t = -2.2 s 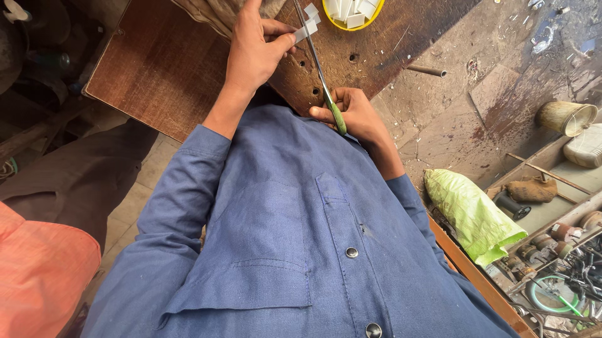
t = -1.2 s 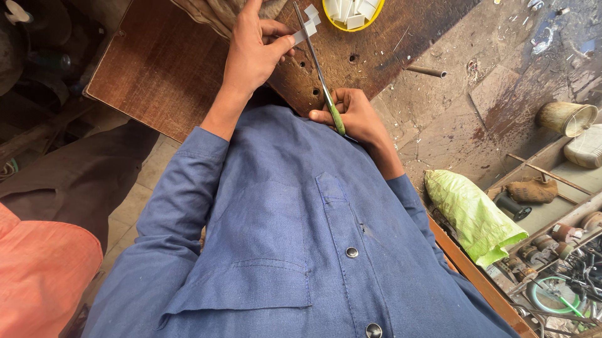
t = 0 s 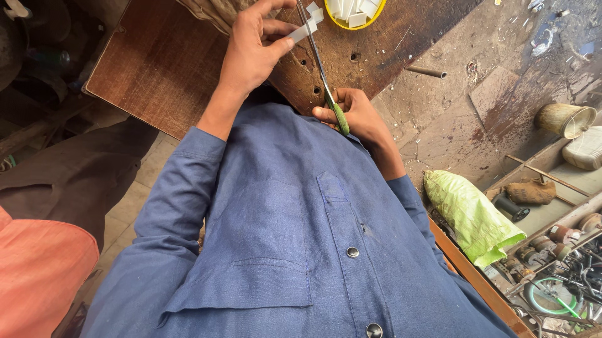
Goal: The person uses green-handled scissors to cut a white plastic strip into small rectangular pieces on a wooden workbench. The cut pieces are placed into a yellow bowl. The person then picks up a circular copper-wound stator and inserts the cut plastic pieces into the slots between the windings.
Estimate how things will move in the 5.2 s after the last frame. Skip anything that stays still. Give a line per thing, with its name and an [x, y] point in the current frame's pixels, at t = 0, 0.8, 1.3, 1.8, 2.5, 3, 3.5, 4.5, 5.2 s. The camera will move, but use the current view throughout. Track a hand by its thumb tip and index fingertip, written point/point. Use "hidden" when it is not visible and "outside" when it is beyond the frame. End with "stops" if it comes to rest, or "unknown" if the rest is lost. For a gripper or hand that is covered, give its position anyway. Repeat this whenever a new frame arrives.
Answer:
white plastic strip: [299, 34] [300, 34] [292, 34] [296, 27] [293, 20] [299, 23] [300, 25] [301, 28] [288, 32]
left hand: [294, 40]/[294, 2] [294, 37]/outside [285, 36]/outside [289, 29]/[294, 18] [286, 17]/[289, 18] [292, 19]/[296, 19] [295, 22]/[297, 18] [295, 26]/[296, 19] [284, 24]/[288, 7]

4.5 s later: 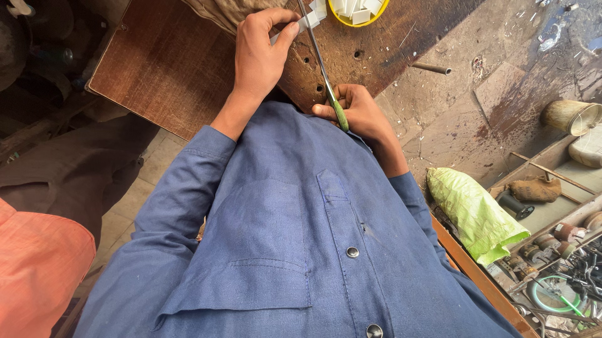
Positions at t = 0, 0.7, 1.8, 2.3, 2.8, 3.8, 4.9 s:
white plastic strip: [303, 24] [290, 28] [278, 2] [278, 3] [293, 9] [304, 26] [292, 12]
left hand: [296, 22]/[297, 15] [285, 20]/[289, 3] [277, 1]/[275, 5] [280, 6]/[285, 6] [285, 13]/[294, 21] [298, 25]/[303, 34] [289, 14]/[293, 22]

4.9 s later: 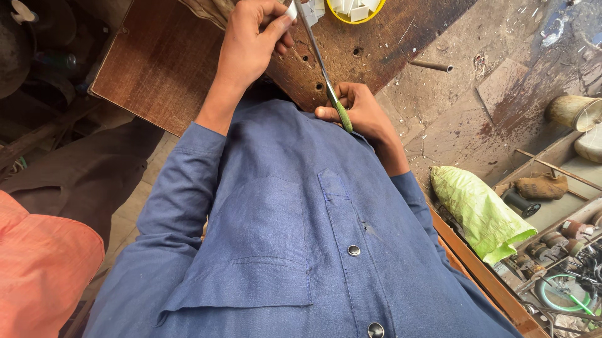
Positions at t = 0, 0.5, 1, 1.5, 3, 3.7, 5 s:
green-handled scissors: [326, 77] [325, 76] [326, 76] [330, 75] [330, 75] [371, 30] [411, 31]
white plastic strip: [292, 11] [301, 22] [304, 22] [286, 18] [298, 19] [322, 49] [300, 48]
left hand: [289, 14]/[292, 21] [299, 22]/[299, 30] [302, 22]/[301, 29] [284, 25]/[299, 5] [297, 18]/[299, 19] [320, 54]/[318, 14] [225, 58]/[220, 26]
right hand: [317, 115]/[331, 109] [316, 113]/[331, 108] [317, 112]/[330, 107] [320, 113]/[331, 107] [319, 113]/[330, 106] [338, 49]/[351, 41] [378, 36]/[390, 30]

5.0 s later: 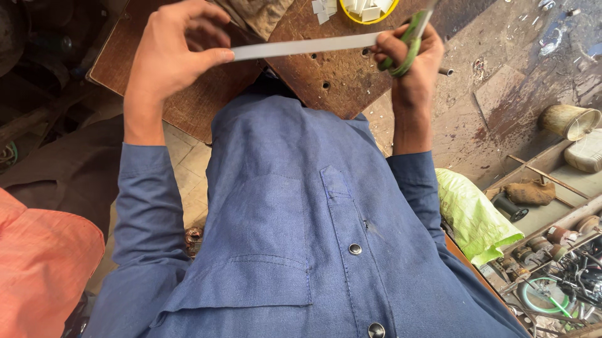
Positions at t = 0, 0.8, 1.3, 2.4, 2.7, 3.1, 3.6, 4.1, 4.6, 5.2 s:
green-handled scissors: [417, 33] [350, 70] [339, 71] stops
white plastic strip: [306, 46] [307, 8] [315, 16] [310, 20] [302, 6] [309, 15] [309, 19] [308, 19] [309, 19] [297, 11]
left hand: [230, 53]/[226, 20] [295, 16]/[294, 24] [308, 16]/[314, 22] [303, 18]/[310, 25] [295, 15]/[302, 24] [307, 19]/[310, 25] [309, 23]/[309, 26] [310, 23]/[311, 25] [311, 22]/[309, 26] [293, 15]/[296, 8]
right hand: [384, 37]/[396, 31] [341, 117]/[351, 109] [328, 113]/[344, 106] stops

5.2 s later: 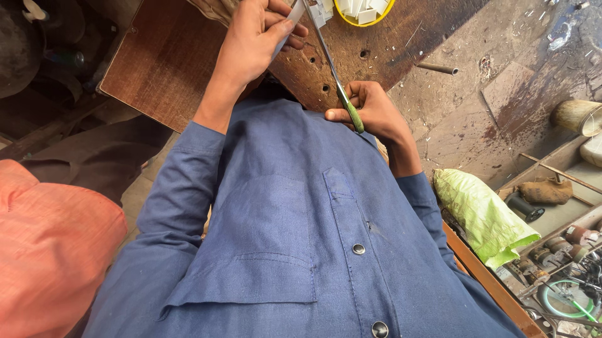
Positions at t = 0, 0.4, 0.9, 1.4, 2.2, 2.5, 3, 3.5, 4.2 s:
white plastic strip: [294, 15] [295, 5] [309, 14] [314, 14] [314, 14] [309, 15] [300, 12] [309, 19] [310, 20]
left hand: [290, 19]/[293, 12] [286, 6]/[286, 6] [302, 14]/[304, 17] [307, 15]/[308, 18] [308, 13]/[310, 16] [301, 15]/[304, 15] [290, 13]/outside [304, 22]/[307, 7] [303, 22]/outside
right hand: [327, 117]/[341, 109] [328, 115]/[341, 109] [321, 110]/[334, 104] stops

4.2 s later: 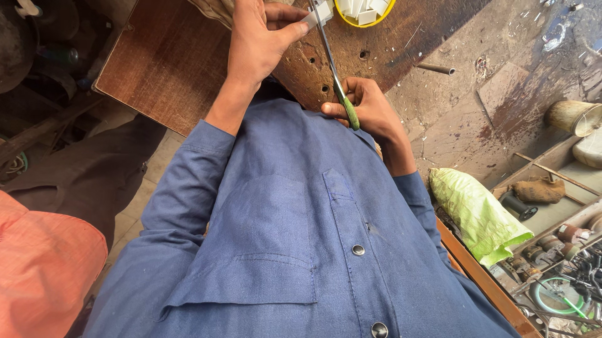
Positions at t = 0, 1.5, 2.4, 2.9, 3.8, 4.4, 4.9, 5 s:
white plastic strip: [311, 20] [298, 10] [314, 20] [315, 20] [318, 17] [304, 18] [304, 7] [305, 5]
left hand: [304, 21]/outside [293, 14]/[295, 1] [311, 22]/[295, 1] [310, 21]/[301, 0] [312, 19]/outside [302, 15]/[302, 8] [298, 14]/[292, 0] [299, 12]/[293, 0]

